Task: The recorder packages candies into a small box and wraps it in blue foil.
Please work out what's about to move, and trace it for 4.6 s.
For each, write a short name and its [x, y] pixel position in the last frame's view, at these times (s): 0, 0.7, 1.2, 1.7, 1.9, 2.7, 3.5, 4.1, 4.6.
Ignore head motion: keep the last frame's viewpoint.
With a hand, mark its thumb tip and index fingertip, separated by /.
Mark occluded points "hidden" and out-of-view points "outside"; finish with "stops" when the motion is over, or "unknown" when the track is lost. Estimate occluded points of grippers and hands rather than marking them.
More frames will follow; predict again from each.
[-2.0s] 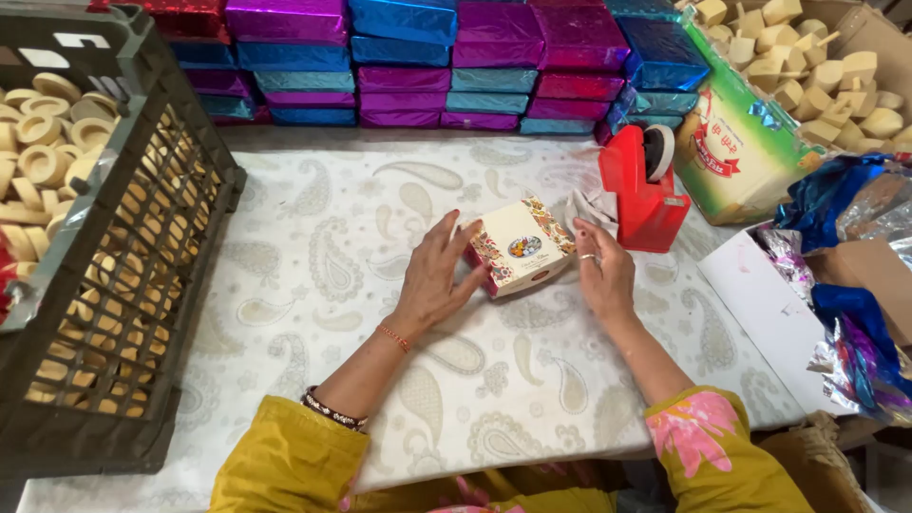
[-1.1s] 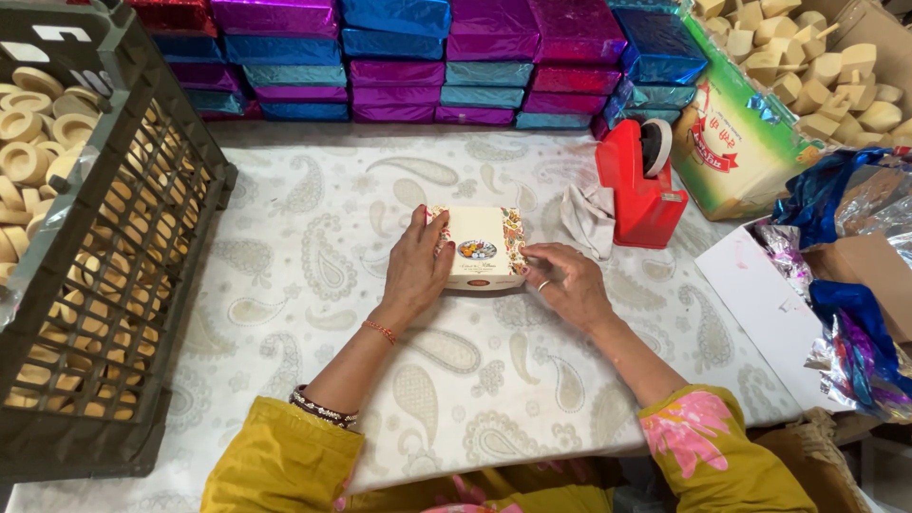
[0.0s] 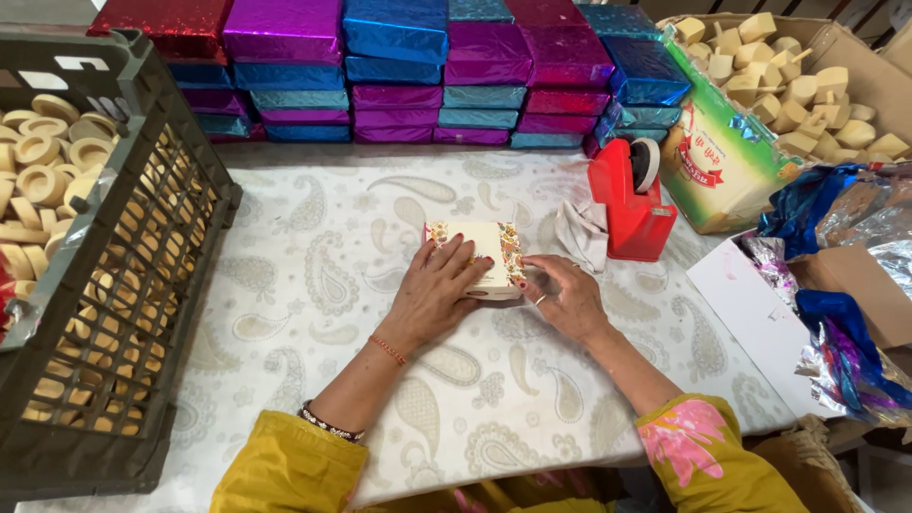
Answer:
small cream floral candy box: [475, 256] [451, 245] stops
blue and silver foil sheet: [841, 319] [841, 319] [841, 319] [841, 319] [841, 319] [833, 326] [871, 332] [813, 270] [625, 323]
left hand: [481, 303]/[490, 259] [458, 293]/[464, 244] [487, 331]/[494, 298] [483, 320]/[496, 287] [481, 318]/[497, 284] [729, 334]/[748, 314] [827, 293]/[832, 289] [711, 239]/[707, 232] [545, 248]/[547, 248]
right hand: [520, 285]/[525, 261] [528, 282]/[534, 266] [538, 275]/[543, 265] [705, 277]/[710, 268] [905, 257]/[904, 253] [851, 320]/[865, 269] [873, 291]/[894, 275] [903, 281]/outside [838, 294]/[883, 273]

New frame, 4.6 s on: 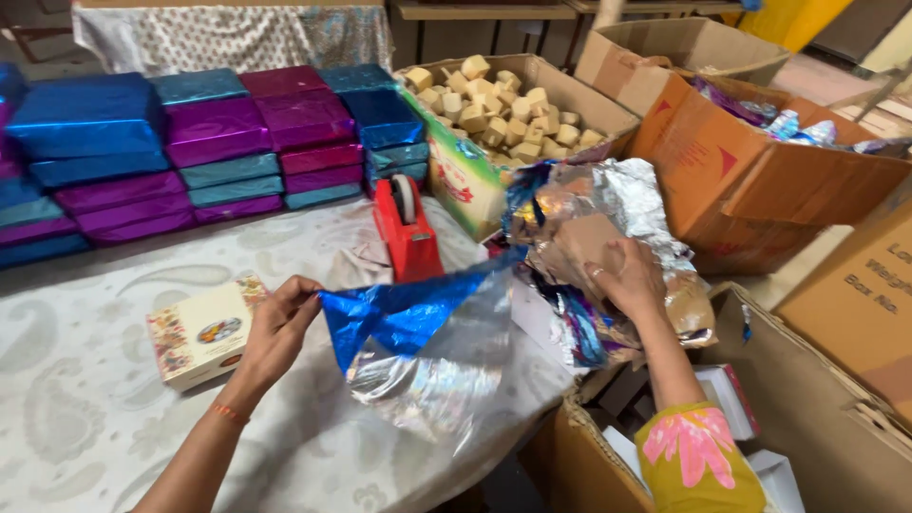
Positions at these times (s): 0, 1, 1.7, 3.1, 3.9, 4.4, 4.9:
small cream floral candy box: [214, 332] [214, 332] [242, 301] [329, 264] stops
blue and silver foil sheet: [420, 346] [267, 455] [236, 397] [200, 358] [222, 381] [233, 388] [222, 386]
left hand: [319, 298]/[324, 298] [171, 365]/[182, 361] [146, 369]/[154, 370] [95, 372]/[103, 386] [214, 404]/[220, 372] [131, 401]/[137, 375] [122, 399]/[118, 404]
right hand: [589, 269]/[613, 243] [366, 264]/[368, 240] [230, 370]/[208, 330] [249, 329]/[245, 308] [225, 393]/[215, 350] [223, 393]/[217, 351] [230, 373]/[205, 348]

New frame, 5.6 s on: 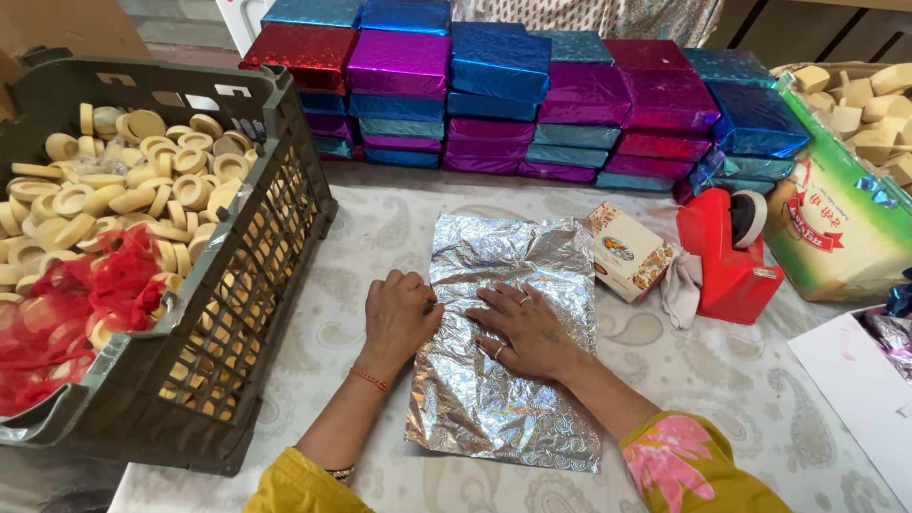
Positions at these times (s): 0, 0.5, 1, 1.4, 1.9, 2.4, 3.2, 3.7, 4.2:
left hand: [439, 304]/[432, 303] [430, 297]/[424, 296] [432, 289]/[430, 285] [439, 295]/[435, 296] [436, 292]/[432, 296] [428, 285]/[423, 289] [447, 302]/[452, 264] [444, 305]/[427, 267] [405, 276]/[384, 239]

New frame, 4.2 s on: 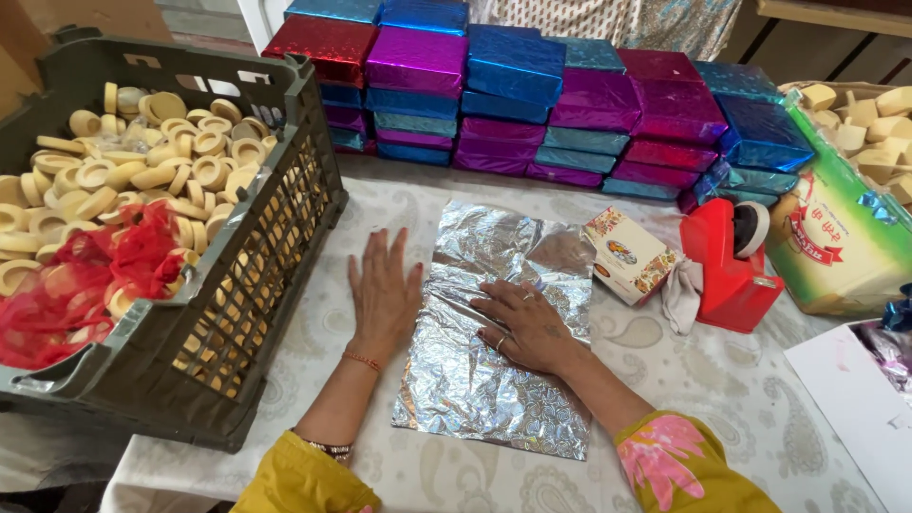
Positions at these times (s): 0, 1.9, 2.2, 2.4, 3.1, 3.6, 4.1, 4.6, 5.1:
small cream floral candy box: [630, 255] [630, 255] [630, 255] [630, 255] [630, 255] [616, 252] [617, 251] [616, 248] [660, 192]
right hand: [482, 332]/[476, 301] [480, 328]/[478, 295] [480, 328]/[477, 295] [480, 328]/[477, 295] [507, 309]/[510, 275] [635, 252]/[659, 232] [622, 266]/[651, 265] [630, 255]/[648, 250] [685, 221]/[702, 196]

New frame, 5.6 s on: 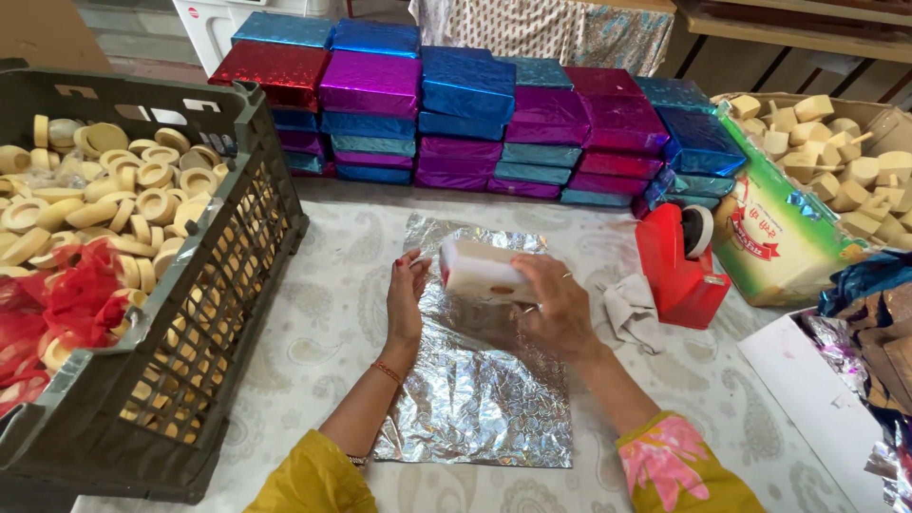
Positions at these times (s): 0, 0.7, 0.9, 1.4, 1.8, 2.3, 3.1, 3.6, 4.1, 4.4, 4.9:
small cream floral candy box: [487, 272] [466, 300] [467, 303] [463, 310] [459, 321] [458, 323] [455, 326] [459, 328] [463, 330] [463, 333] [477, 333]
blue and silver foil sheet: [477, 346] [470, 359] [470, 359] [470, 359] [470, 359] [470, 359] [470, 359] [470, 359] [475, 362] [473, 366] [481, 327]
left hand: [397, 262]/[419, 250] [439, 296]/[432, 261] [440, 294]/[432, 263] [438, 280]/[431, 267] [438, 282]/[431, 267] [436, 280]/[432, 259] [450, 299]/[457, 288] [458, 298]/[462, 282] [499, 493]/[493, 456] [473, 461]/[475, 457] [476, 366]/[482, 359]
right hand: [513, 298]/[516, 263] [488, 345]/[477, 304] [478, 352]/[475, 301] [482, 352]/[472, 300] [478, 365]/[466, 312] [476, 368]/[466, 316] [457, 367]/[457, 316] [459, 371]/[458, 315] [464, 369]/[456, 317] [465, 369]/[456, 317] [526, 325]/[505, 278]

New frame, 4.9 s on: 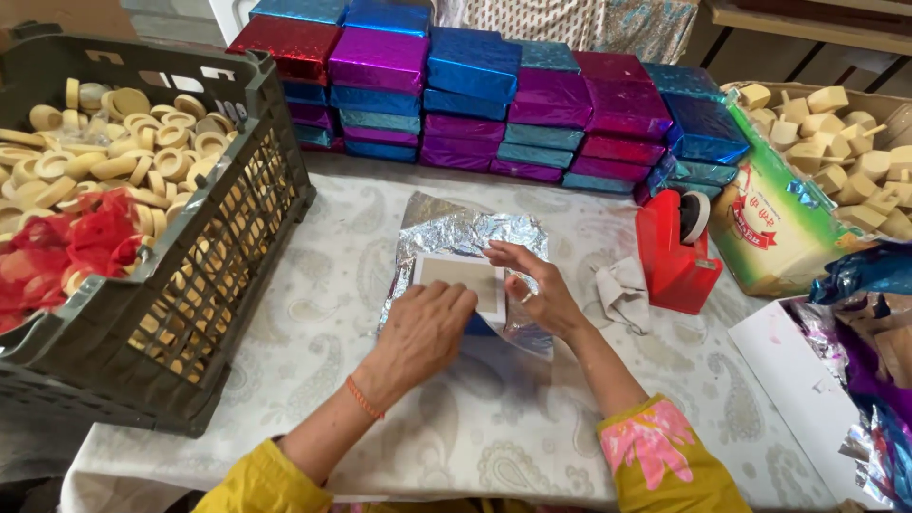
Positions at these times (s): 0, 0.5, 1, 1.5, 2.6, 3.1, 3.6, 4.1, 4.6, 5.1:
small cream floral candy box: [459, 289] [463, 282] [475, 280] [460, 279] stops
blue and silver foil sheet: [465, 285] [466, 266] [476, 268] [466, 265] [460, 268] [470, 266] [468, 266] [467, 283] stops
left hand: [456, 319]/[462, 314] [471, 256]/[466, 251] [470, 257]/[462, 257] [470, 258]/[464, 256] [456, 247]/[454, 223] [453, 211]/[466, 184] [460, 211]/[465, 208] [468, 266]/[468, 270] [460, 285]/[463, 280] [460, 319]/[468, 274]
right hand: [506, 283]/[492, 243] [470, 313]/[481, 245] [526, 268]/[529, 251] [491, 276]/[491, 265] [473, 294]/[470, 277] [472, 295]/[470, 278] [472, 296]/[471, 279] [472, 297]/[472, 282] stops

